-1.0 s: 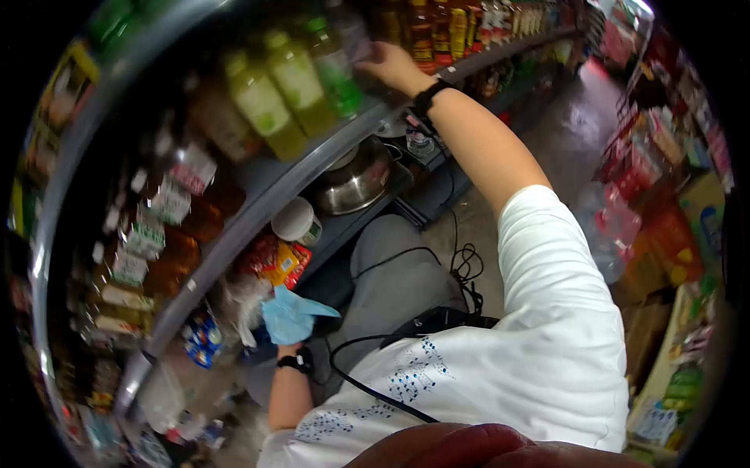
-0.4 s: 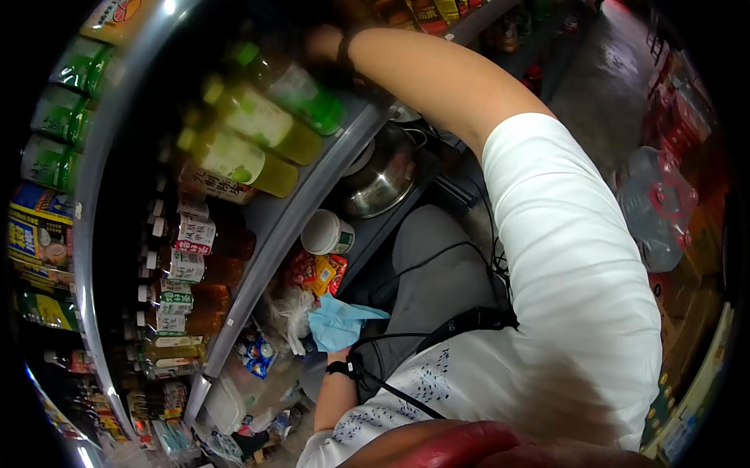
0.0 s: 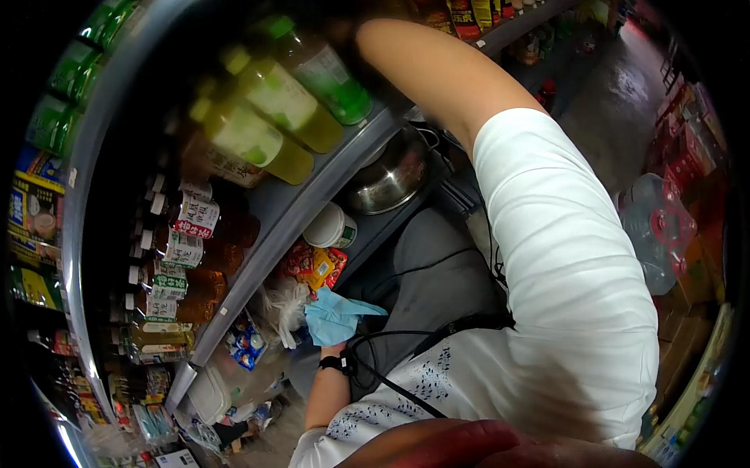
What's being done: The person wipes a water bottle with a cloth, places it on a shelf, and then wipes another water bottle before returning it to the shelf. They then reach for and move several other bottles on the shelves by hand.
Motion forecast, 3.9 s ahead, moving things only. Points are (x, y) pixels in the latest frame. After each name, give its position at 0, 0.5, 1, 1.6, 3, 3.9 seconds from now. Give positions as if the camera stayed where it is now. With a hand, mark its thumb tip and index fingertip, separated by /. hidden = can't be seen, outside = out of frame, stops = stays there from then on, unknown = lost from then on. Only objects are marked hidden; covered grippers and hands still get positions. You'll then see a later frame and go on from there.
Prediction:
clear water bottle: (454, 131) (454, 131) (454, 131) (450, 136) (349, 40) hidden
left hand: (350, 307)/(346, 300) (352, 305)/(347, 296) (329, 304)/(336, 295) (341, 310)/(340, 297) (330, 314)/(335, 301) (359, 307)/(357, 298)
right hand: (320, 43)/(319, 37) (426, 71)/(424, 57) (444, 106)/(463, 83) (457, 129)/(452, 96) (359, 18)/outside (312, 14)/(306, 6)

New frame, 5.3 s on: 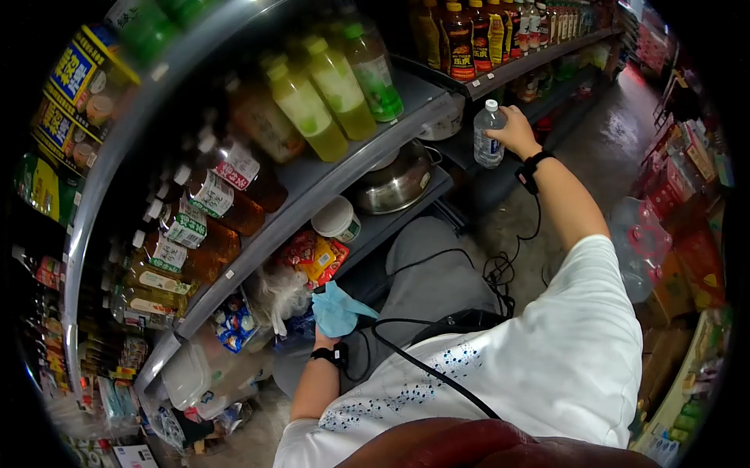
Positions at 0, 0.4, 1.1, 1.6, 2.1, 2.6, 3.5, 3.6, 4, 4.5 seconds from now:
light blue cloth: (336, 310) (336, 305) (327, 308) (333, 305) (332, 301) (334, 300) (323, 312) (316, 311) (282, 320) (300, 323)
clear water bottle: (489, 135) (485, 79) (406, 56) (399, 54) (404, 46) (393, 48) hidden hidden hidden hidden
left hand: (324, 301)/(333, 293) (323, 298)/(334, 288) (315, 305)/(323, 295) (319, 298)/(324, 287) (316, 297)/(326, 288) (318, 298)/(326, 290) (319, 306)/(317, 292) (301, 309)/(304, 297) (265, 318)/(273, 305) (288, 324)/(290, 313)
right hand: (492, 128)/(503, 105) (486, 54)/(504, 20) (390, 33)/(414, 8) (412, 60)/(400, 11) (405, 56)/(393, 5) (417, 77)/(421, 61) (529, 316)/(527, 319) (524, 319)/(522, 322) (514, 320)/(512, 322) (528, 274)/(521, 273)

